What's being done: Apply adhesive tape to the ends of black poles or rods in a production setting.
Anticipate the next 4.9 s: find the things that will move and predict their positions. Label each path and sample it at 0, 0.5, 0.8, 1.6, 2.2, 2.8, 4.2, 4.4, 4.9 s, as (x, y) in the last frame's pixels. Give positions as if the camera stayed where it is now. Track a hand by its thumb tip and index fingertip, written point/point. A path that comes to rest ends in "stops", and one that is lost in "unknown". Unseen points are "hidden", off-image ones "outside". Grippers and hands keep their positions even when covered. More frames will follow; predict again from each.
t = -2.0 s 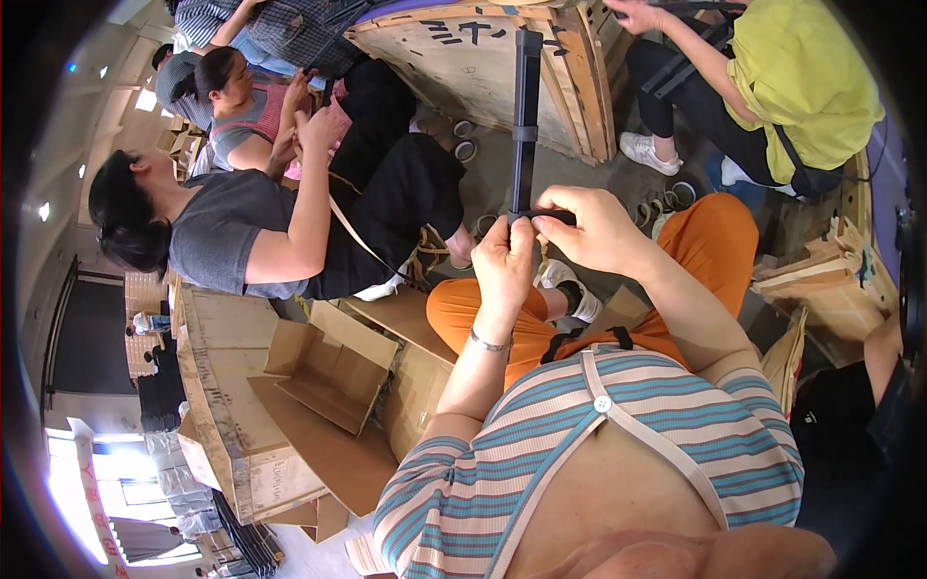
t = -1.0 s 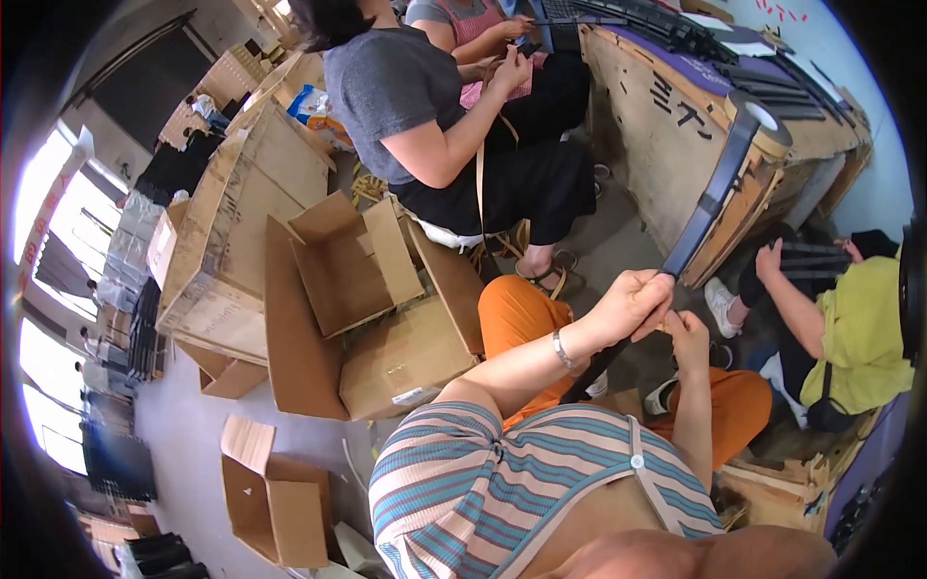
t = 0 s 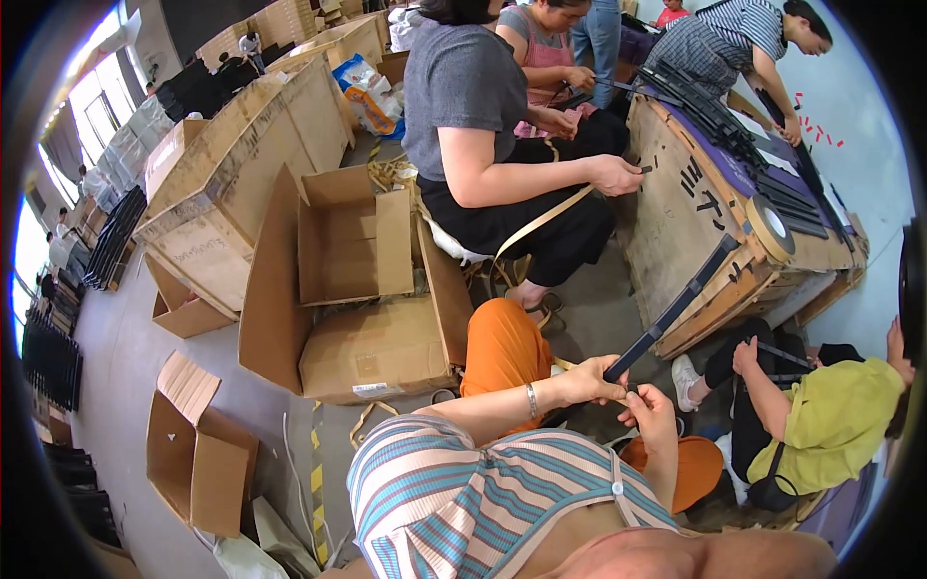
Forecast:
black rod with tape bands: (647, 339) (654, 355) (637, 353) (637, 355) (637, 352) (638, 352) (639, 352) (643, 342) (654, 295)
black tape strip with tan backing: (626, 401) (634, 403) (620, 404) (624, 392) (613, 398) (607, 401) (602, 398) (609, 394) (648, 375)
left hand: (627, 394)/(622, 380) (626, 410)/(626, 395) (599, 380)/(605, 397) (592, 377)/(603, 397) (591, 377)/(605, 396) (590, 378)/(604, 396) (594, 380)/(596, 395) (606, 391)/(605, 378) (615, 342)/(619, 348)
right hand: (630, 394)/(627, 396) (640, 398)/(631, 398) (656, 389)/(645, 393) (635, 378)/(631, 385) (623, 377)/(618, 383) (617, 379)/(614, 387) (619, 375)/(617, 387) (624, 376)/(623, 385) (661, 375)/(662, 386)

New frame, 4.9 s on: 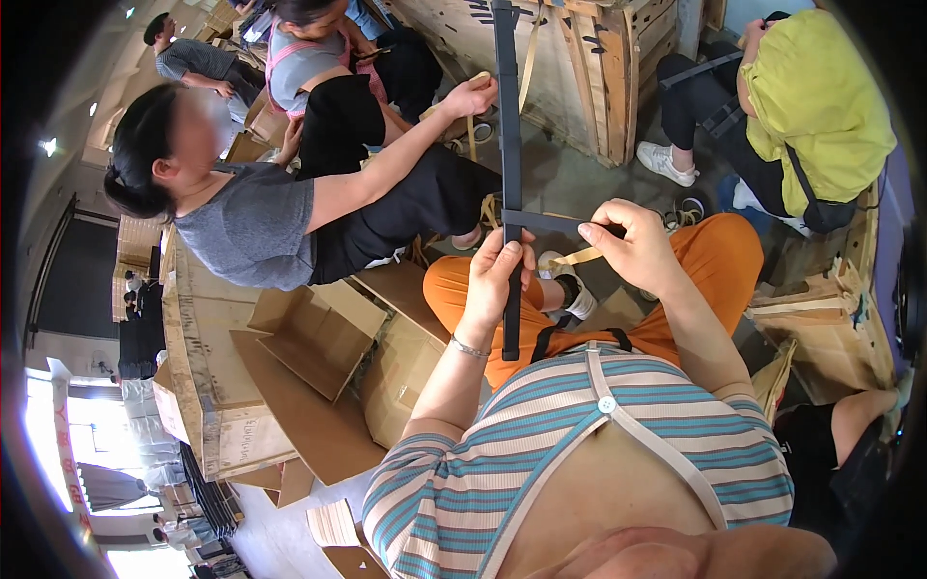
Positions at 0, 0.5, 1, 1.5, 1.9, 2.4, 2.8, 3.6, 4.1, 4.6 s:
black rod with tape bands: (511, 162) (517, 152) (531, 163) (509, 169) (514, 171) (534, 170) (537, 169) (479, 154) (516, 184) (532, 185)
black tape strip with tan backing: (574, 239) (574, 244) (593, 245) (592, 241) (591, 240) (567, 239) (562, 235) (569, 212) (564, 218) (570, 266)
left hand: (515, 239)/(527, 237) (520, 229)/(528, 228) (521, 233)/(541, 239) (504, 234)/(529, 227) (511, 227)/(533, 231) (530, 228)/(538, 250) (534, 232)/(536, 252) (484, 207)/(518, 229) (557, 262)/(558, 278) (562, 246)/(568, 235)
right hand: (587, 228)/(600, 235) (581, 232)/(596, 239) (601, 232)/(613, 238) (614, 236)/(631, 245) (617, 238)/(628, 242) (576, 244)/(576, 232) (550, 238)/(558, 237) (601, 220)/(602, 230) (595, 238)/(591, 237) (595, 275)/(591, 275)

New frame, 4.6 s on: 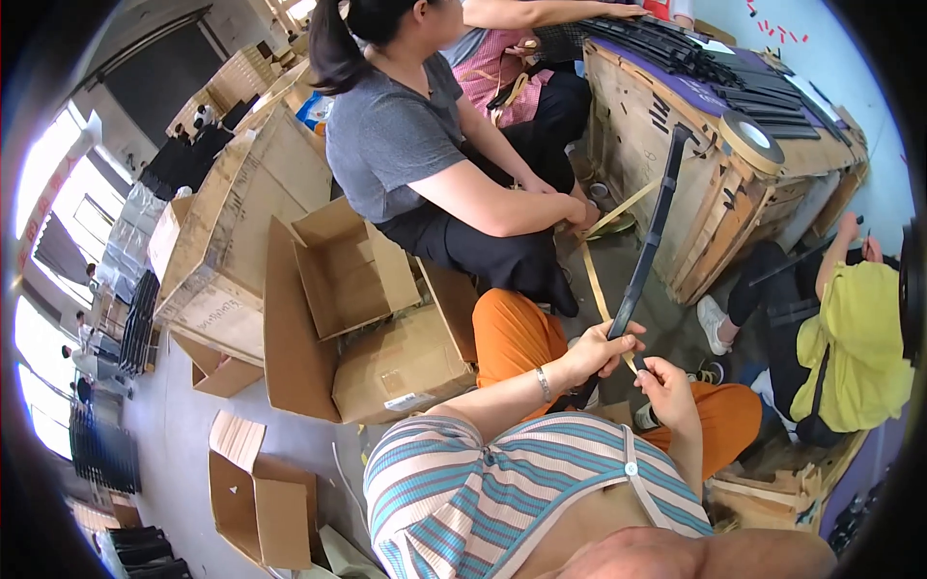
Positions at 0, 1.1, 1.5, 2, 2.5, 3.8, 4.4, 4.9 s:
black rod with tape bands: (639, 278) (629, 296) (652, 299) (643, 277) (658, 283) (655, 285) (671, 274) (685, 267)
black tape strip with tan backing: (626, 356) (661, 339) (651, 353) (646, 340) (637, 332) (634, 339) (642, 339) (640, 317)
left hand: (632, 337)/(638, 332) (617, 375)/(620, 358) (636, 343)/(642, 343) (638, 341)/(634, 329) (623, 308)/(653, 312) (621, 315)/(647, 321) (627, 327)/(644, 328) (625, 322)/(618, 313)
right hand: (640, 374)/(637, 373) (678, 363)/(674, 367) (662, 368)/(661, 368) (657, 355)/(654, 350) (642, 335)/(639, 348) (631, 333)/(636, 343) (655, 293)/(650, 299) (650, 320)/(645, 305)

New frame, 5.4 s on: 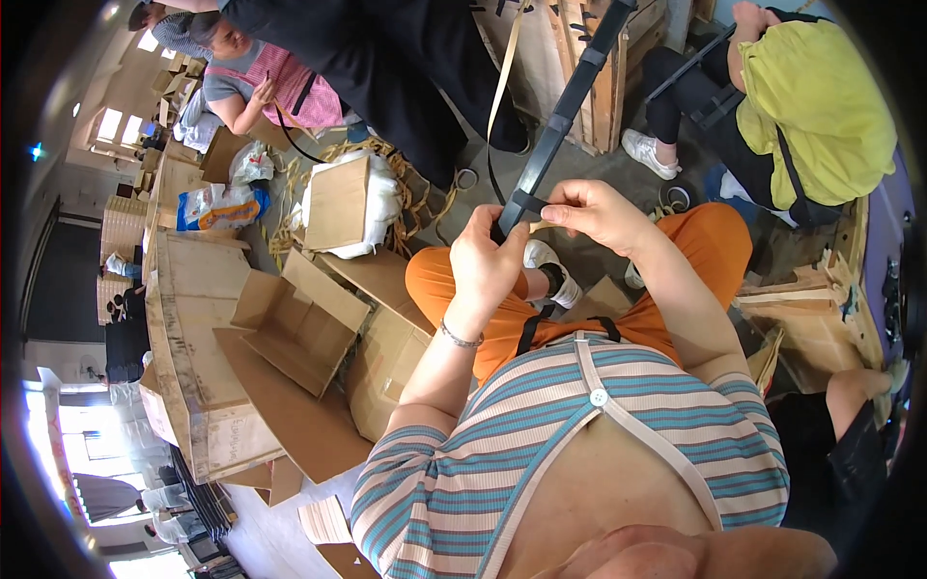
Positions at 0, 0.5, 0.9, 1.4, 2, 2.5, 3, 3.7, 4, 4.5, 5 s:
black rod with tape bands: (555, 133) (547, 131) (551, 142) (552, 139) (531, 133) (535, 141) (528, 153) (541, 150) (539, 153) (534, 132) (523, 127)
black tape strip with tan backing: (539, 217) (551, 213) (550, 220) (572, 223) (560, 237) (568, 227) (547, 242) (557, 239) (563, 227) (565, 237) (574, 222)
left hand: (522, 224)/(505, 216) (534, 223)/(529, 221) (522, 225)/(539, 239) (516, 229)/(542, 246) (513, 258)/(514, 259) (526, 252)/(534, 260) (528, 238)/(514, 219) (530, 231)/(536, 231) (532, 227)/(533, 237) (526, 229)/(553, 253) (527, 187)/(535, 212)
right hand: (544, 213)/(548, 221) (558, 220)/(572, 229) (559, 226)/(588, 236) (558, 230)/(575, 233) (556, 239)/(587, 244) (554, 226)/(566, 231) (543, 232)/(546, 234) (554, 231)/(559, 235) (548, 228)/(558, 231) (576, 203)/(583, 216) (587, 204)/(594, 212)

